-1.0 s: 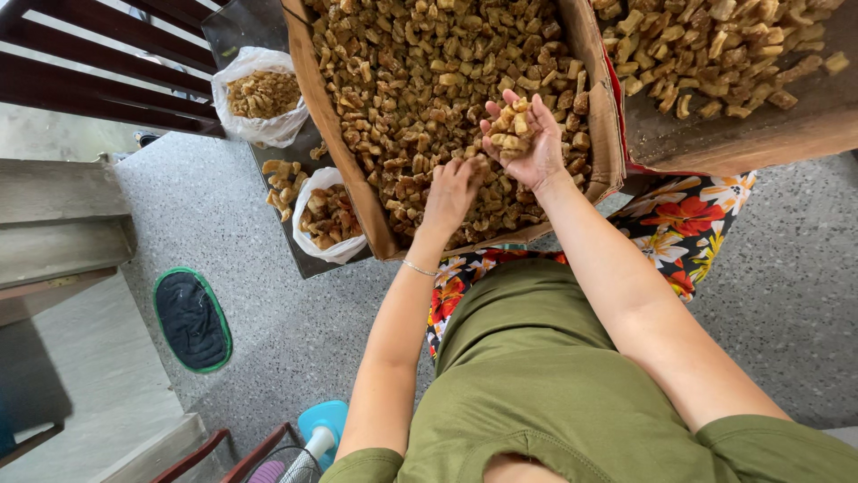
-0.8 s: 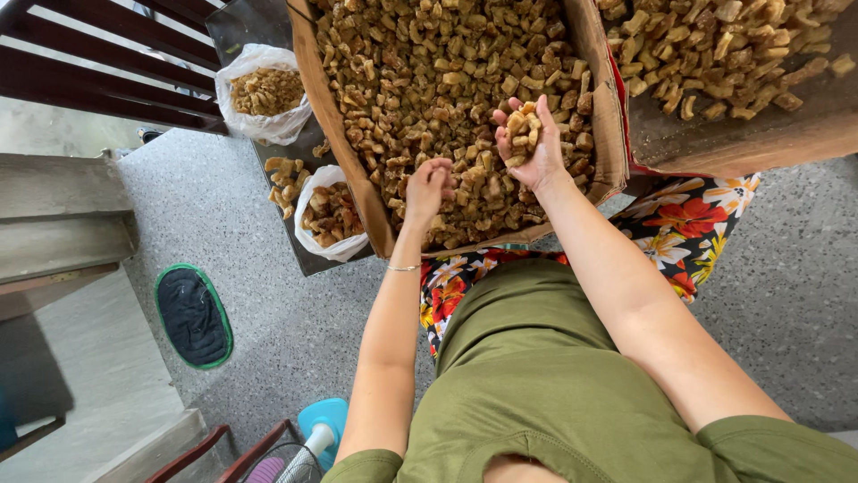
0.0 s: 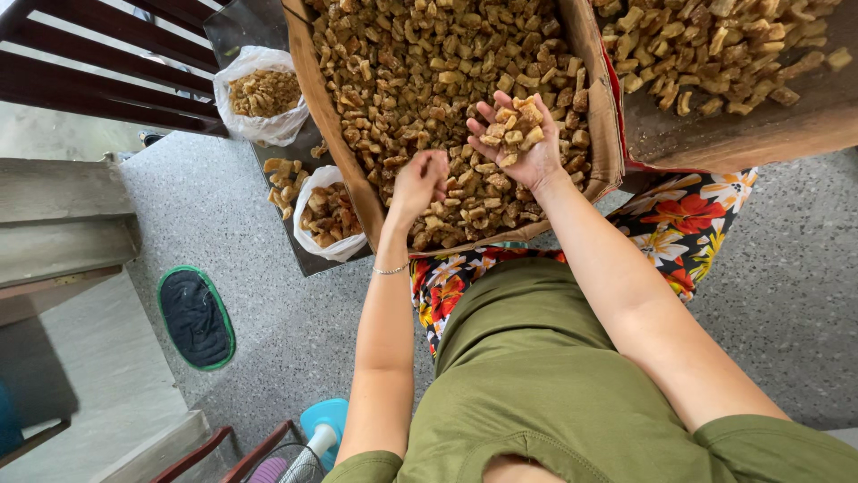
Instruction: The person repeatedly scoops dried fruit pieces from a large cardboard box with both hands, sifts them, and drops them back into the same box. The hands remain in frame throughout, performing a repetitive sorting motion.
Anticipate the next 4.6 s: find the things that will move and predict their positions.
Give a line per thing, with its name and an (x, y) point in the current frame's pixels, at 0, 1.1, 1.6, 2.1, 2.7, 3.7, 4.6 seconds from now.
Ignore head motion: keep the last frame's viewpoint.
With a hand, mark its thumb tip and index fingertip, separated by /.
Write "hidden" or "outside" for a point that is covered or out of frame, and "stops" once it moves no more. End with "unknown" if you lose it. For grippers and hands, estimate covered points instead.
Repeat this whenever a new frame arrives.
handful of dried fruit pieces: (513, 129) (508, 129) (645, 29) hidden hidden hidden hidden
left hand: (441, 158)/(447, 156) (466, 136)/(465, 100) (484, 222)/(453, 168) (474, 227)/(453, 186) (462, 199)/(457, 174) (482, 148)/(475, 118) (466, 139)/(475, 107)
right hand: (538, 95)/(501, 95) (535, 95)/(498, 97) outside unknown

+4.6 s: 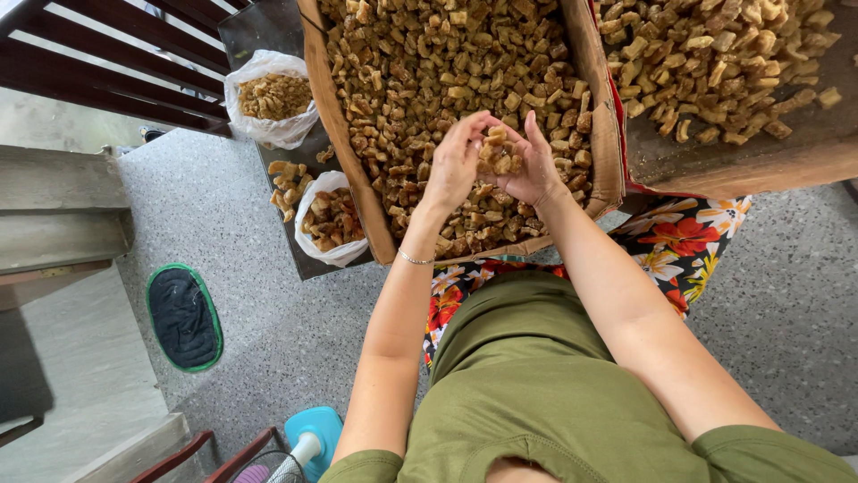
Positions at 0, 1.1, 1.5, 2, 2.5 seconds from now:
handful of dried fruit pieces: (499, 153) (500, 152) (499, 154) (501, 153) (489, 172)
left hand: (475, 145)/(486, 115) (449, 184)/(453, 158) (485, 158)/(493, 136) (473, 154)/(472, 111) (463, 137)/(461, 117)
right hand: (537, 112)/(486, 117) (525, 115)/(495, 117) (524, 113)/(486, 118) (514, 121)/(489, 118) (492, 142)/(472, 141)

